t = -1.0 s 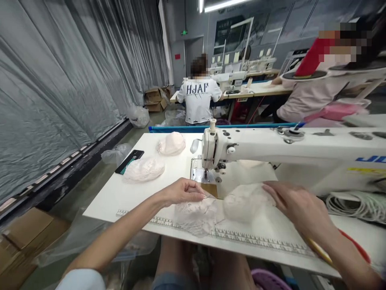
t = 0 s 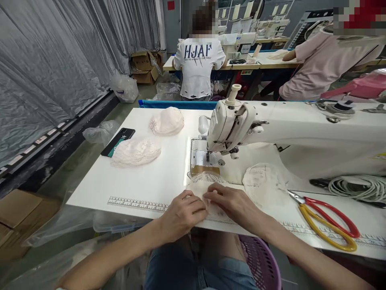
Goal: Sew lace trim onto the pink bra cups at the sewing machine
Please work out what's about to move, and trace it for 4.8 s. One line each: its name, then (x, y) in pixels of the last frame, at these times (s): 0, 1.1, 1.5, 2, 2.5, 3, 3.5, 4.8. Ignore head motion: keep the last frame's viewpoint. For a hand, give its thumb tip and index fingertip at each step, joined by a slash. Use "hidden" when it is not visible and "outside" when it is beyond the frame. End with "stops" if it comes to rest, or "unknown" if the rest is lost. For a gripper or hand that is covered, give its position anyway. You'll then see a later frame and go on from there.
pink lace cup piece: (208, 192) (213, 195) (212, 196) (213, 198) (213, 197) (208, 193) stops
right hand: (217, 198)/(210, 201) (235, 242)/(224, 238) (217, 231)/(206, 223) (235, 240)/(230, 242) unknown

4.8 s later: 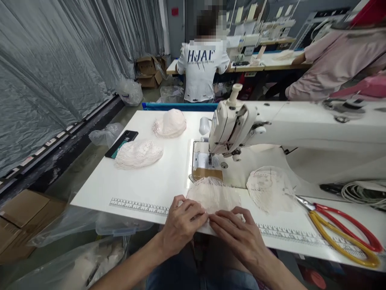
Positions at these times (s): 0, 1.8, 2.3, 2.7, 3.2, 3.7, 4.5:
pink lace cup piece: (212, 196) (214, 164) (213, 164) (210, 163) (206, 157) (185, 178) (206, 286)
left hand: (203, 216)/(208, 216) (210, 171)/(213, 165) (203, 168)/(205, 173) (202, 166)/(203, 171) (200, 152)/(200, 157) (176, 191)/(179, 196) (208, 284)/(207, 273)
right hand: (221, 229)/(210, 226) (222, 162)/(216, 162) (221, 177)/(217, 172) (220, 176)/(215, 170) (221, 173)/(216, 166) (194, 191)/(188, 189) outside

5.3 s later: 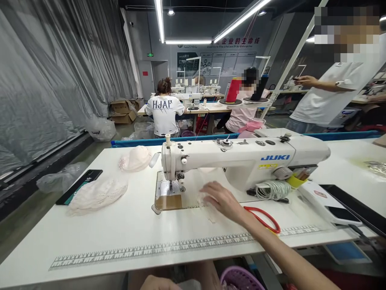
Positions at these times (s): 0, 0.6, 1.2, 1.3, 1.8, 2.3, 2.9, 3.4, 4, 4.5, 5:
sheer mesh cup lining: (212, 205) (196, 247) outside outside outside outside outside outside outside outside outside

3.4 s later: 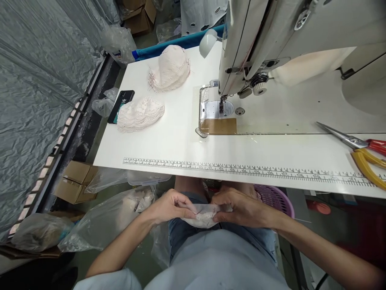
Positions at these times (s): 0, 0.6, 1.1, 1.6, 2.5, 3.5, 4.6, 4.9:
pink lace cup piece: (203, 217) (209, 222) (205, 219) (208, 219) (208, 220) (177, 193) (179, 192) (178, 211)
sheer mesh cup lining: (203, 214) (209, 218) (205, 216) (209, 215) (208, 215) (180, 194) (183, 204) (182, 220)
left hand: (198, 217)/(198, 216) (203, 226)/(203, 222) (206, 227)/(204, 220) (202, 221)/(200, 219) (196, 220)/(193, 220) (161, 189)/(163, 187) (182, 182)/(190, 169) (180, 197)/(184, 200)
right hand: (213, 218)/(219, 221) (217, 219)/(217, 225) (211, 222)/(223, 223) (229, 227)/(225, 220) (223, 209)/(230, 220) (180, 170)/(189, 176) (201, 193)/(192, 159) (201, 199)/(190, 179)

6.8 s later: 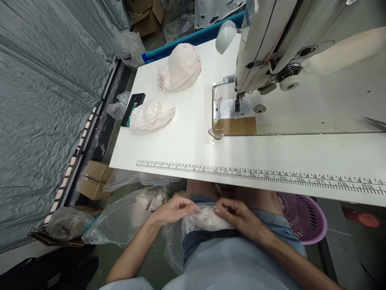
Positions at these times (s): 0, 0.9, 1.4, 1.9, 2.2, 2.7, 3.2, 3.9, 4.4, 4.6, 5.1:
pink lace cup piece: (206, 219) (207, 214) (209, 213) (210, 216) (209, 221) (206, 224) (199, 224) (200, 228) (196, 226) (199, 224) (157, 168)
sheer mesh cup lining: (206, 216) (207, 213) (208, 212) (210, 215) (209, 219) (206, 222) (199, 222) (200, 228) (196, 225) (199, 223) (158, 170)
left hand: (199, 209)/(201, 217) (209, 220)/(206, 215) (210, 218)/(208, 216) (210, 222)/(209, 220) (206, 218)/(211, 218) (202, 226)/(207, 218) (200, 230)/(207, 218) (205, 229)/(205, 225) (203, 227)/(204, 222) (201, 231)/(204, 222) (159, 182)/(179, 166)
right hand: (213, 208)/(219, 217) (211, 220)/(217, 220) (216, 215)/(221, 218) (217, 221)/(220, 223) (220, 220)/(225, 222) (221, 217)/(228, 223) (211, 219)/(222, 225) (208, 228)/(212, 231) (208, 228)/(212, 231) (206, 223)/(211, 228) (177, 120)/(188, 130)

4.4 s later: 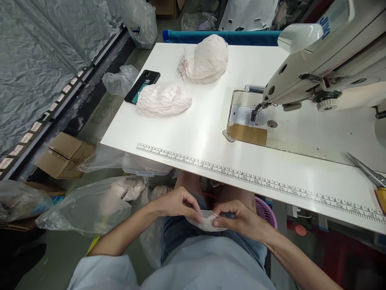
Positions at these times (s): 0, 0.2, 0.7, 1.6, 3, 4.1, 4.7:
pink lace cup piece: (207, 222) (215, 220) (207, 154) (209, 46) (192, 48) stops
sheer mesh cup lining: (207, 221) (215, 219) (209, 156) (209, 46) (192, 48) stops
stack of pink lace pieces: (163, 99) (163, 99) (163, 99) (163, 99) (163, 116) (165, 113) (166, 117)
left hand: (204, 222)/(203, 218) (203, 227)/(204, 217) (185, 170)/(200, 157) (196, 42)/(193, 39) (186, 119)/(189, 113) (168, 87)/(161, 106) (171, 100)/(162, 112)
right hand: (212, 224)/(211, 227) (212, 219)/(212, 224) (225, 106)/(223, 121) (224, 34)/(230, 28) (190, 109)/(188, 114) (186, 101)/(186, 111) (184, 109)/(178, 113)

